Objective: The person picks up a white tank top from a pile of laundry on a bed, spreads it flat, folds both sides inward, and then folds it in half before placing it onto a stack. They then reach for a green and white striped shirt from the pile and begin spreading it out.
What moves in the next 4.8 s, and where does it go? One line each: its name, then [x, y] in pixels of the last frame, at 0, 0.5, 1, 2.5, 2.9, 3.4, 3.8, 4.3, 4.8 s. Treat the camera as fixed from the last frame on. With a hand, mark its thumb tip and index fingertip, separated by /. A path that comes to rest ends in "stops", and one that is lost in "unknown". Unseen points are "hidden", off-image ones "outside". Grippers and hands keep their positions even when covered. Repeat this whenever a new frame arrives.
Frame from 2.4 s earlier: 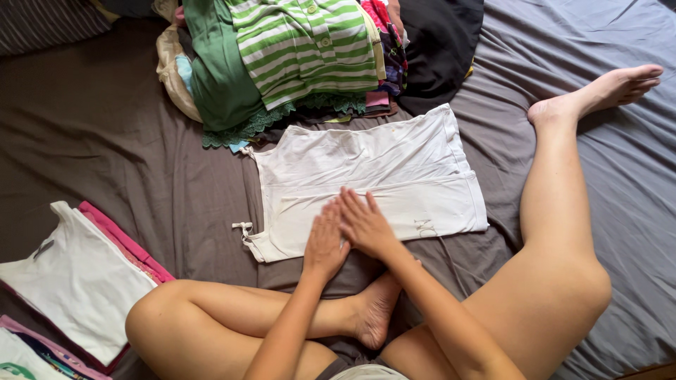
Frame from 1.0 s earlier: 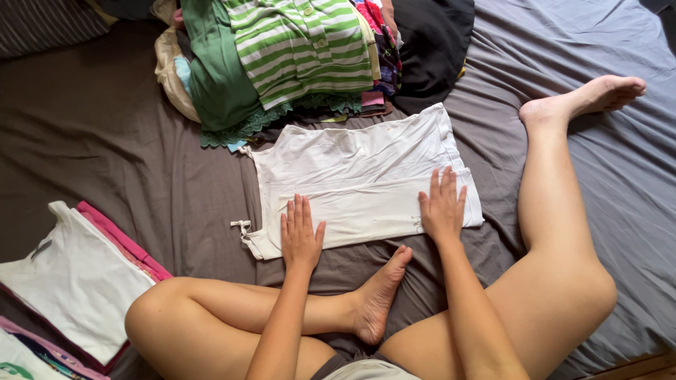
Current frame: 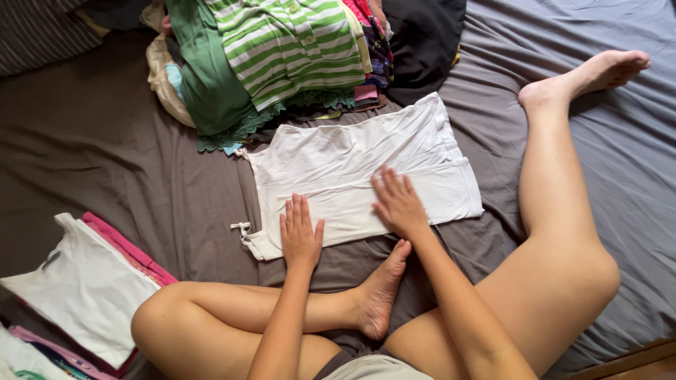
white tank top: [359, 179] [359, 179] [359, 179] [354, 194] [356, 201] [358, 200] [349, 203] [352, 202] [354, 200]
left hand: [323, 221]/[300, 197] [282, 209]/[257, 190] [243, 196]/[214, 185] [267, 195]/[263, 190] [276, 228]/[272, 222] [281, 224]/[277, 226] [285, 226]/[272, 222] [287, 226]/[277, 229] [272, 216]/[266, 221]
right hand: [373, 204]/[374, 175] [421, 180]/[437, 154] [413, 178]/[426, 153] [472, 141]/[466, 146] [452, 179]/[464, 169] [459, 184]/[468, 180] [466, 183]/[476, 184] [456, 189]/[466, 190] [471, 179]/[471, 180]

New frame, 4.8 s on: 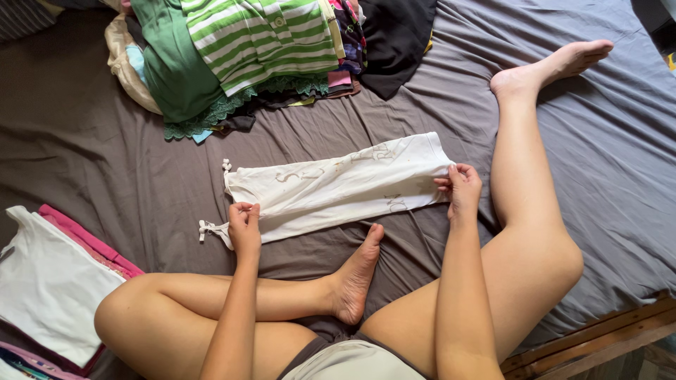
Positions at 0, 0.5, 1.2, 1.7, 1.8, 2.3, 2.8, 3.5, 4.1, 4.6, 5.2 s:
left hand: [255, 205]/[249, 210] [274, 215]/[262, 209] [231, 185]/[209, 177] [219, 184]/[210, 180] [245, 177]/[236, 181] [219, 170]/[214, 179] [295, 183]/[289, 167] [274, 187]/[254, 166] stops
right hand: [452, 166]/[453, 168] [443, 173]/[453, 168] [397, 179]/[410, 154] [397, 179]/[409, 154] [398, 178]/[410, 154] [398, 179]/[410, 154] [400, 179]/[413, 154] [441, 139]/[450, 137] [429, 136]/[437, 131] [354, 166]/[360, 136] [358, 172]/[363, 142]

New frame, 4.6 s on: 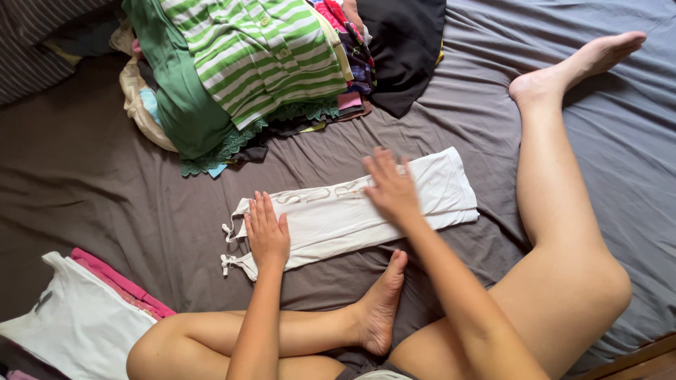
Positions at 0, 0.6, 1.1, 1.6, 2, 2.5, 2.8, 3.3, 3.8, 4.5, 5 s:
left hand: [283, 214]/[263, 194] [283, 214]/[263, 194] [283, 213]/[263, 193] [283, 214]/[263, 193] [283, 211]/[258, 194] [373, 198]/[353, 171] [290, 203]/[266, 185] [276, 212]/[250, 196] unknown
right hand: [364, 187]/[367, 157] [368, 192]/[371, 161] [333, 197]/[332, 169] [421, 173]/[433, 145] [424, 173]/[440, 146] [422, 171]/[437, 145] [421, 172]/[436, 146] [356, 204]/[352, 176] [391, 180]/[394, 152] [402, 178]/[411, 151] [402, 178]/[411, 152]

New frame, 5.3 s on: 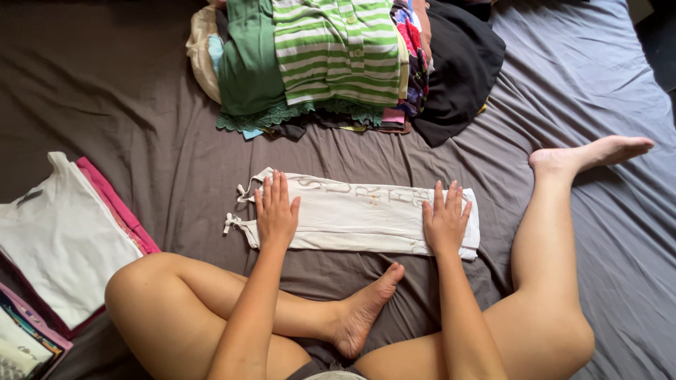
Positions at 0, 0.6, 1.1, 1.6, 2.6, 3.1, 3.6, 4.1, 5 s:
white tank top: [360, 216] [364, 219] [366, 219] [367, 219] [372, 224] [354, 225] [338, 219] [318, 217] [318, 217]
left hand: [300, 199]/[282, 174] [276, 166]/[266, 171] [264, 168]/[258, 172] [328, 206]/[311, 180] [345, 236]/[333, 207] [353, 226]/[352, 210] [336, 217]/[338, 202] [278, 211]/[273, 202] [278, 171]/[269, 174]
right hand: [424, 203]/[439, 182] [397, 211]/[407, 186] [397, 211]/[407, 188] [400, 212]/[412, 188] [459, 225]/[484, 224] [403, 223]/[411, 207] [378, 243]/[377, 226] [385, 230]/[386, 219] [364, 233]/[375, 235]

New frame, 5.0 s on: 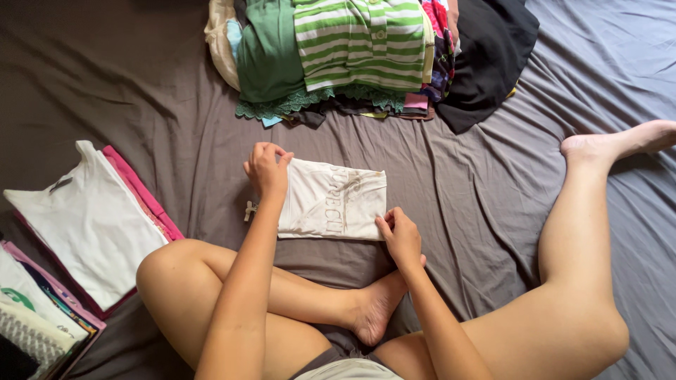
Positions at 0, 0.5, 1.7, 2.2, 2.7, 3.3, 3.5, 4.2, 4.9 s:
left hand: [291, 156]/[281, 158] [327, 162]/[322, 159] [381, 166]/[373, 166] [367, 147]/[364, 152] [324, 165]/[319, 162] [317, 155]/[311, 155] [317, 160]/[309, 158] [293, 151]/[287, 154] [280, 155]/[275, 159]
right hand: [377, 218]/[388, 220] [379, 219]/[389, 222] [376, 232]/[388, 234] [378, 231]/[388, 236] [391, 179]/[397, 164] [381, 175]/[389, 173] [382, 175]/[389, 173] [392, 169]/[393, 169] [396, 169]/[395, 168]

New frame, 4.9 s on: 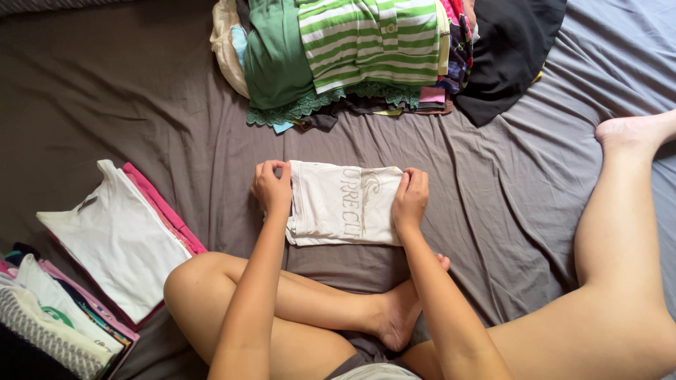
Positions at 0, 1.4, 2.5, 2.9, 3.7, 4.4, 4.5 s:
left hand: [287, 165]/[282, 169] [286, 238]/[278, 239] [319, 197]/[301, 172] [314, 197]/[302, 173] [316, 198]/[301, 173] [371, 246]/[357, 214] [371, 241]/[356, 212]
right hand: [407, 173]/[406, 172] [398, 246]/[406, 251] [400, 247]/[408, 251] [320, 230]/[318, 202] [367, 202]/[385, 177] [370, 206]/[390, 181] [370, 206]/[390, 181]

